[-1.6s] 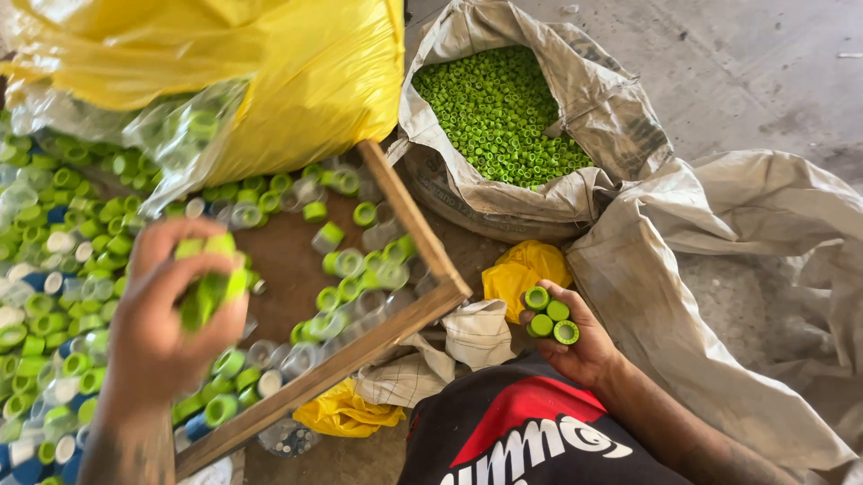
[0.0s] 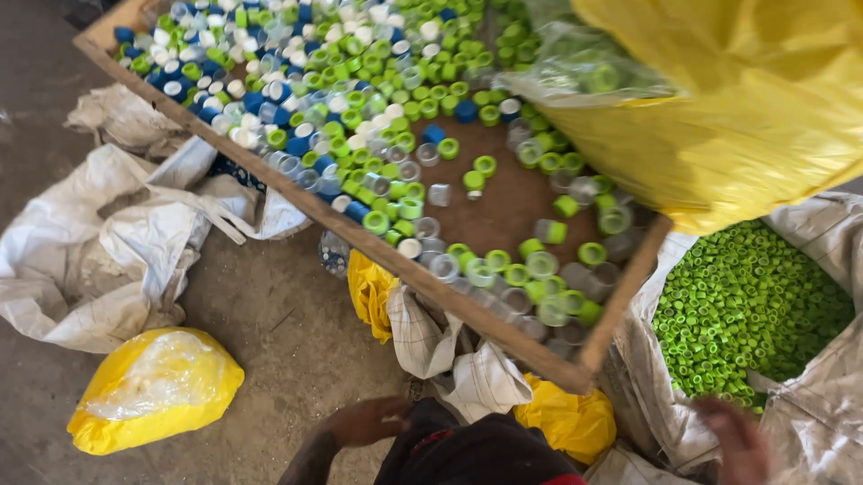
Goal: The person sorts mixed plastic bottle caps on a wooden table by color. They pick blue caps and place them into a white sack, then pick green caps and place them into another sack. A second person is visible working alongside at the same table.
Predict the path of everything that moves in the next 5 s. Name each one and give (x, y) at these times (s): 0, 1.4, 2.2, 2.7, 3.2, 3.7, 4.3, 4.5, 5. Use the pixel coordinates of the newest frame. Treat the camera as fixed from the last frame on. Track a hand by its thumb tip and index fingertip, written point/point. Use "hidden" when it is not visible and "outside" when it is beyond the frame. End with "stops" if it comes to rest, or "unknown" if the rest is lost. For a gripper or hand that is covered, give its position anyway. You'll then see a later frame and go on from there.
bunch of clear plastic caps: hidden hidden (575, 190) (538, 205) (531, 180) (531, 232) (580, 258) stops
bunch of clear plastic caps: hidden hidden hidden hidden hidden hidden (473, 148) (481, 147) (501, 130)
left hand: (407, 427)/(410, 404) (304, 191)/(317, 179) (372, 194)/(383, 168) (336, 223)/(348, 200) (335, 224)/(353, 203) (472, 148)/(512, 123) (478, 158)/(489, 146) (484, 164)/(479, 153) (510, 151)/(522, 150)
right hand: (783, 444)/(759, 397) (553, 223)/(510, 182) (569, 201)/(569, 191) (514, 217)/(559, 149) (516, 207)/(535, 180) (501, 246)/(541, 224) (543, 259)/(595, 253) stops

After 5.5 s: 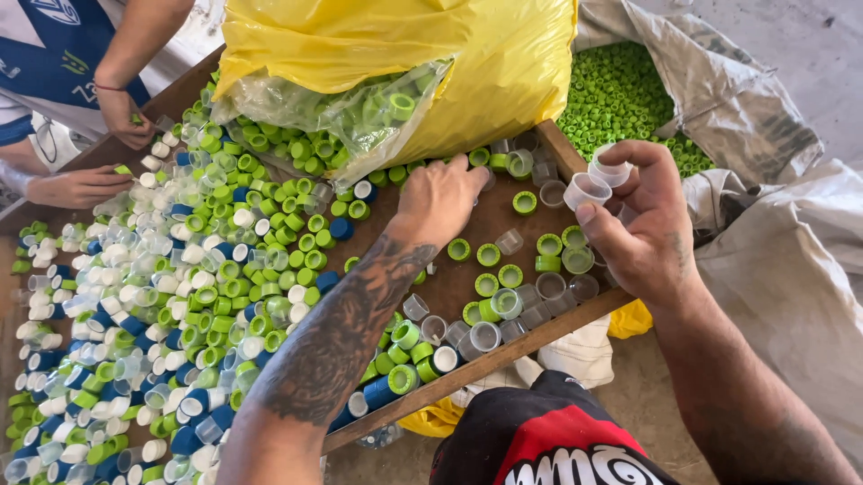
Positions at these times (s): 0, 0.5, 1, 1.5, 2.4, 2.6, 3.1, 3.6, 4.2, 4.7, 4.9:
bunch of clear plastic caps: (596, 181) (635, 162) (641, 171) (655, 166) (655, 166) (653, 164) (656, 167) (659, 164) (513, 223) (484, 240) (478, 264)
bunch of clear plastic caps: (462, 164) (514, 130) hidden hidden hidden hidden hidden (528, 192) (435, 199) (417, 260) (406, 286)
left hand: (457, 192)/(474, 185) (521, 151)/(517, 145) (569, 223)/(551, 169) (565, 204)/(551, 185) (578, 210)/(554, 188) (562, 216)/(556, 194) (544, 197)/(540, 181) (542, 200)/(536, 192) (443, 209)/(437, 203) (419, 264)/(421, 245) (410, 290)/(410, 269)
right hand: (582, 208)/(605, 166) (632, 187)/(655, 143) (640, 198)/(659, 151) (659, 189)/(677, 144) (654, 184)/(676, 141) (651, 186)/(672, 140) (656, 188)/(676, 145) (661, 184)/(680, 141) (520, 215)/(496, 187) (492, 215)/(457, 208) (493, 238)/(448, 228)

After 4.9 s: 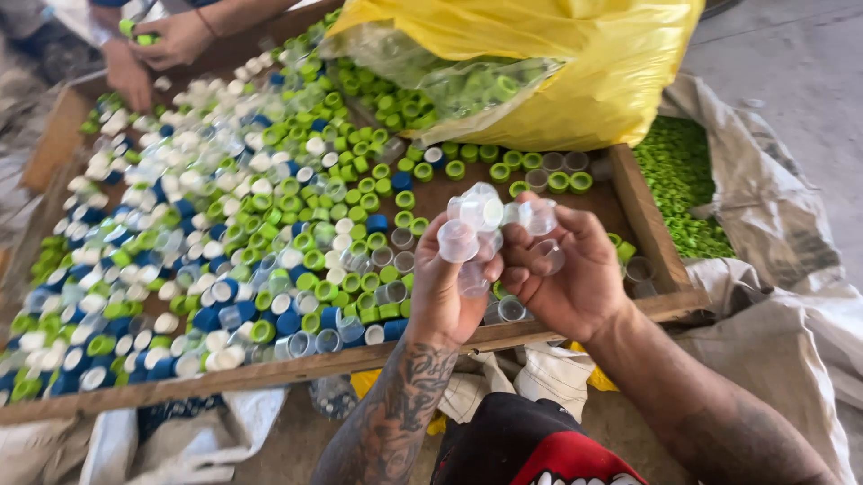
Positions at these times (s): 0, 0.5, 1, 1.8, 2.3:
bunch of clear plastic caps: (538, 232) (583, 455) outside outside outside
bunch of clear plastic caps: (471, 230) (524, 425) outside outside outside
left hand: (475, 233)/(477, 219) (523, 455)/(530, 435) outside outside outside
right hand: (560, 213)/(522, 194) (604, 465)/(583, 410) outside outside outside

